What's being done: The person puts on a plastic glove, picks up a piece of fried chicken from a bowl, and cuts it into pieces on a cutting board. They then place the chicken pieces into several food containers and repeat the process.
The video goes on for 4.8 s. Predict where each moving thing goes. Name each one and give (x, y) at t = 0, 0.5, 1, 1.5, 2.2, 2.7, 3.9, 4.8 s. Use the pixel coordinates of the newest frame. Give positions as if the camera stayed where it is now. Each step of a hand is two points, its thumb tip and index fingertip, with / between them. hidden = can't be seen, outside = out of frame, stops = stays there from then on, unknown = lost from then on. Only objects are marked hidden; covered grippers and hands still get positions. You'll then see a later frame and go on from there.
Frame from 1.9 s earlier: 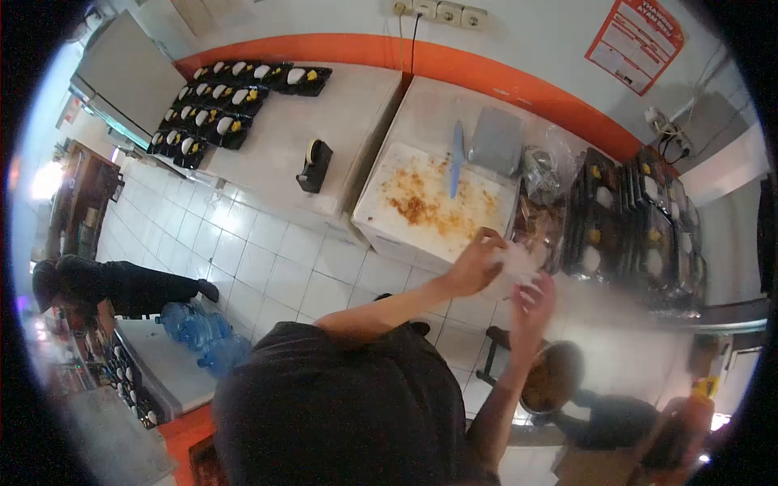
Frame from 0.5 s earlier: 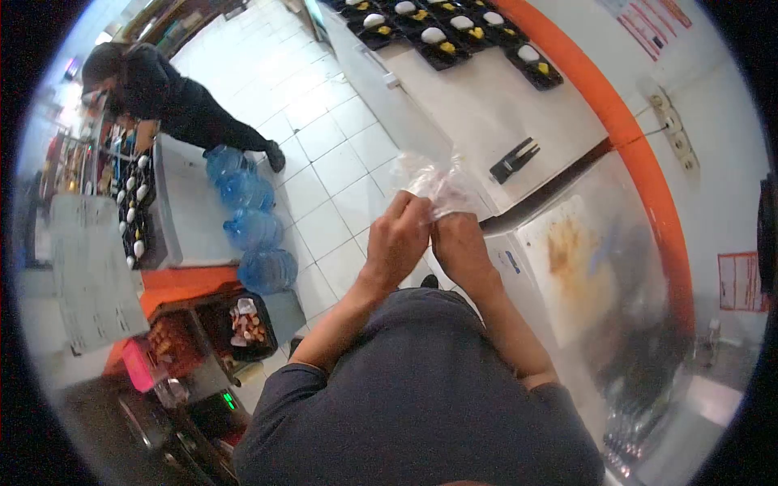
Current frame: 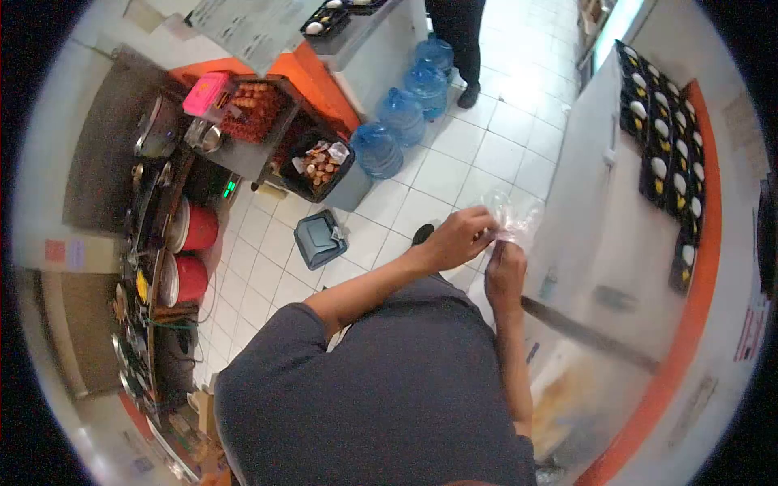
left hand: (492, 231)/(495, 226) (358, 141)/(360, 141) (287, 108)/(289, 103) (267, 122)/(269, 117) (251, 71)/(249, 56) (225, 80)/(221, 75) (181, 85)/(177, 84) (180, 92)/(179, 92)
right hand: (496, 241)/(499, 241) (380, 162)/(378, 154) (302, 119)/(304, 116) (312, 73)/(314, 72) (260, 63)/(258, 56) (230, 72)/(230, 72) (209, 48)/(202, 54) (191, 67)/(190, 71)

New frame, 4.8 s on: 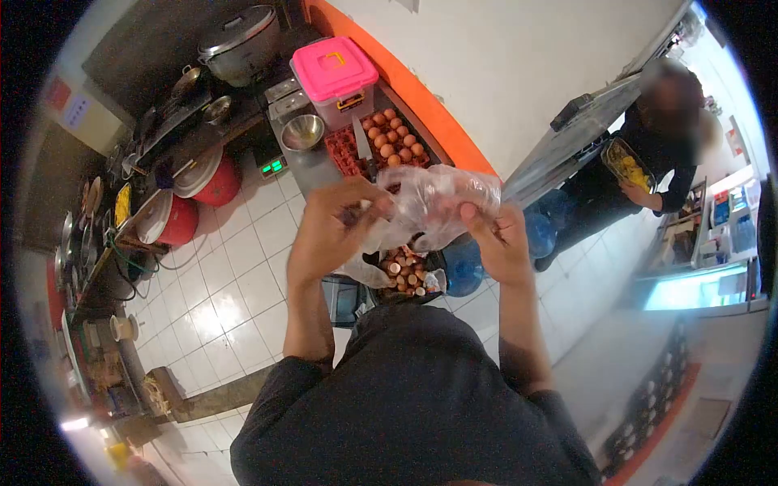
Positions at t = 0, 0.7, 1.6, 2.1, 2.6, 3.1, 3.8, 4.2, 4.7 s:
left hand: (388, 211)/(382, 202) (371, 179)/(360, 166) (470, 257)/(479, 243) (460, 266)/(472, 259) (463, 300)/(477, 292) (452, 310)/(458, 301) (424, 293)/(421, 274) (445, 288)/(442, 250) (387, 172)/(379, 163)
right hand: (468, 207)/(448, 198) (473, 227)/(458, 219) (473, 233)/(467, 204) (529, 232)/(507, 200) (517, 210)/(488, 147) (551, 219)/(493, 150) (550, 248)/(505, 180) (462, 202)/(450, 164) (368, 254)/(378, 216)

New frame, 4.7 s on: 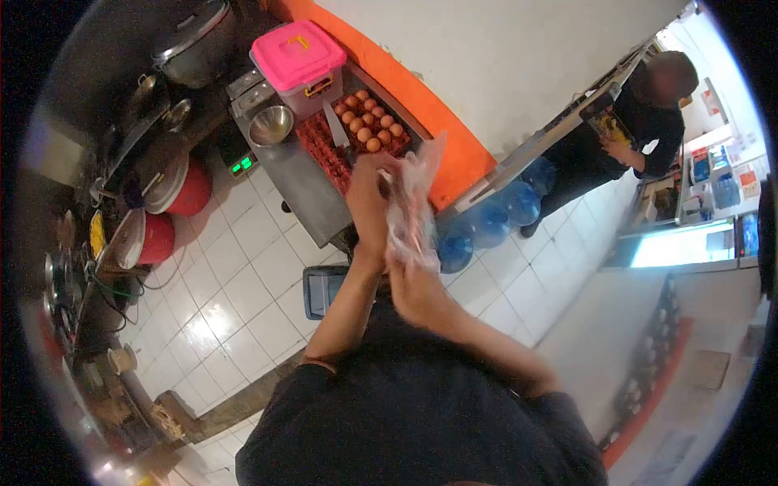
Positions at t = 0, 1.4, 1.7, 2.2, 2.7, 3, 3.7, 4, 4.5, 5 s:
left hand: (396, 163)/(386, 152) (348, 206)/(337, 177) (356, 216)/(353, 202) (401, 239)/(411, 201) (435, 258)/(455, 235) (426, 262)/(441, 238) (330, 231)/(328, 228) (342, 231)/(343, 225) (402, 281)/(412, 270) (385, 257)/(393, 236)
right hand: (386, 258)/(392, 214) (405, 138)/(396, 134) (438, 151)/(433, 137) (424, 214)/(410, 198) (506, 152)/(436, 113) (482, 138)/(430, 104) (364, 232)/(363, 215) (380, 248)/(377, 233) (361, 240)/(353, 200) (347, 244)/(334, 205)

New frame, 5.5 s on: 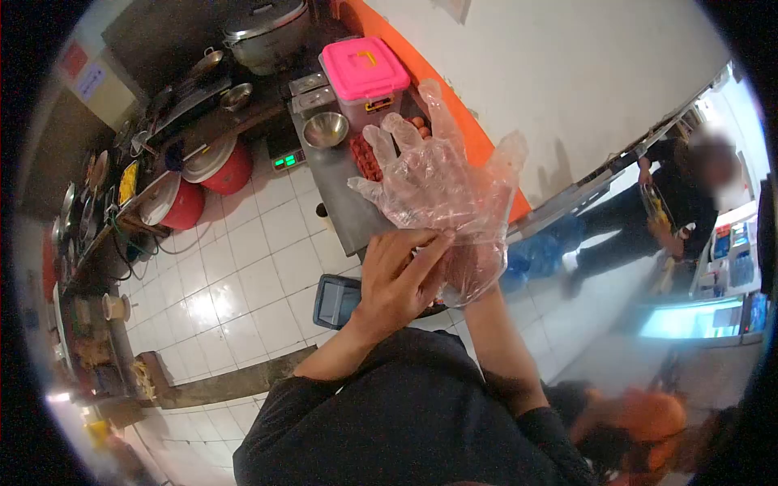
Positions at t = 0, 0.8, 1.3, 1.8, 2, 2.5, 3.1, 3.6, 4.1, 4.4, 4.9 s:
left hand: (438, 259)/(452, 235) (461, 283)/(471, 269) (488, 300)/(494, 297) (573, 385)/(582, 379) (571, 398)/(577, 390) outside outside outside outside outside outside
right hand: (486, 220)/(464, 178) (550, 150)/(505, 101) (638, 207)/(614, 132) (668, 389)/(686, 367) (649, 471)/(690, 443) unknown

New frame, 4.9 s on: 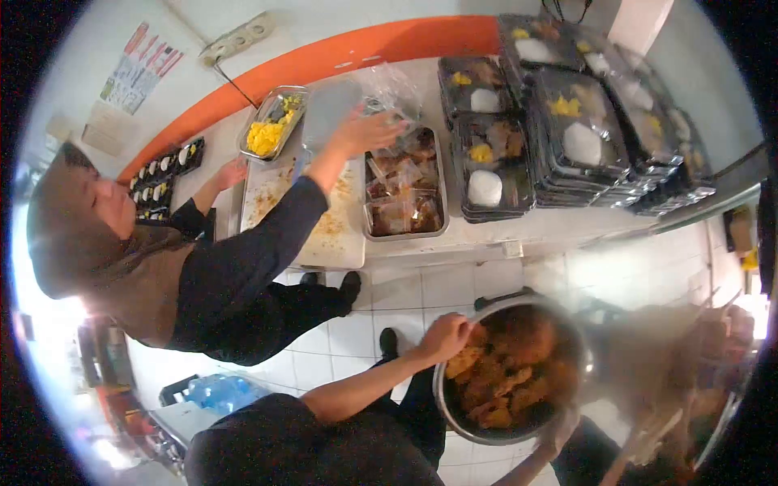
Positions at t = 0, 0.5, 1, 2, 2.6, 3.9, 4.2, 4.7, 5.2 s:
steel bowl of fried chicken: (511, 371) (433, 369) (404, 266) (265, 247) (263, 254) (271, 270) stops
stack of clear plastic lids: (331, 112) (331, 112) (331, 112) (331, 112) (331, 112) (378, 86) (470, 123) (437, 113) (375, 81)
left hand: (470, 322)/(466, 325) (318, 315)/(321, 310) (283, 232)/(287, 234) (204, 246)/(208, 252) (204, 260)/(208, 266) stops
right hand: (563, 398)/(562, 394) (531, 415)/(541, 396) (508, 265)/(516, 246) (296, 221)/(299, 211) (299, 223)/(298, 213) (405, 94)/(404, 88) (501, 121)/(506, 127) (469, 113)/(473, 123) (389, 76)/(394, 81)

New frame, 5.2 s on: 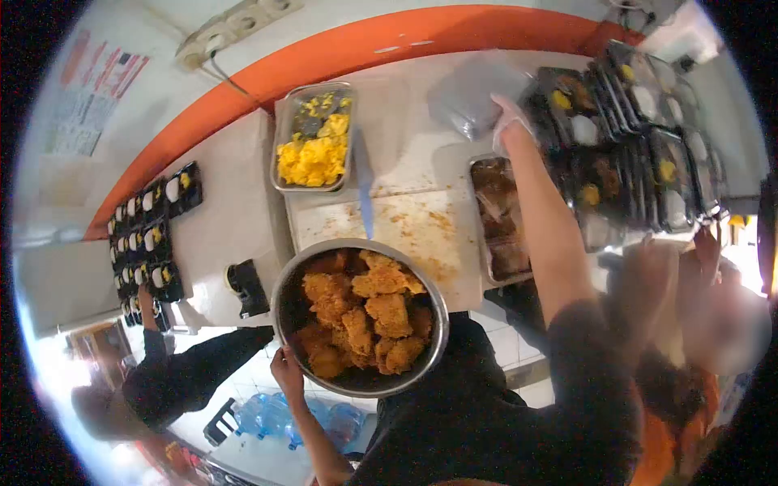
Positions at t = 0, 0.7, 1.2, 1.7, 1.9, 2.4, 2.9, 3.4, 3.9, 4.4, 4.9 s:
steel bowl of fried chicken: (360, 317) (353, 317) (411, 313) (437, 247) (429, 220) (417, 200) (411, 178) (406, 167) (375, 146) (365, 127) (341, 117)
metal tray of scrambled eggs: (315, 137) (315, 137) (315, 137) (315, 137) (315, 137) (315, 137) (311, 143) (249, 171) (235, 177) (224, 174) (224, 174)
left hand: (286, 344)/(291, 348) (279, 339)/(282, 342) (321, 272)/(319, 273) (353, 197)/(350, 200) (342, 179)/(340, 181) (262, 179)/(262, 174) (269, 183)/(271, 177) (227, 216)/(229, 212) (220, 222)/(225, 219) (297, 218)/(283, 210) (317, 203)/(308, 206)
right hand: (493, 89)/(488, 90) (435, 317)/(439, 306) (508, 350)/(513, 343) (515, 299)/(517, 298) (508, 267)/(512, 265) (507, 241)/(516, 236) (508, 216)/(520, 218) (497, 205)/(505, 206) (461, 158)/(470, 156) (444, 121)/(447, 117) (378, 208)/(380, 205)

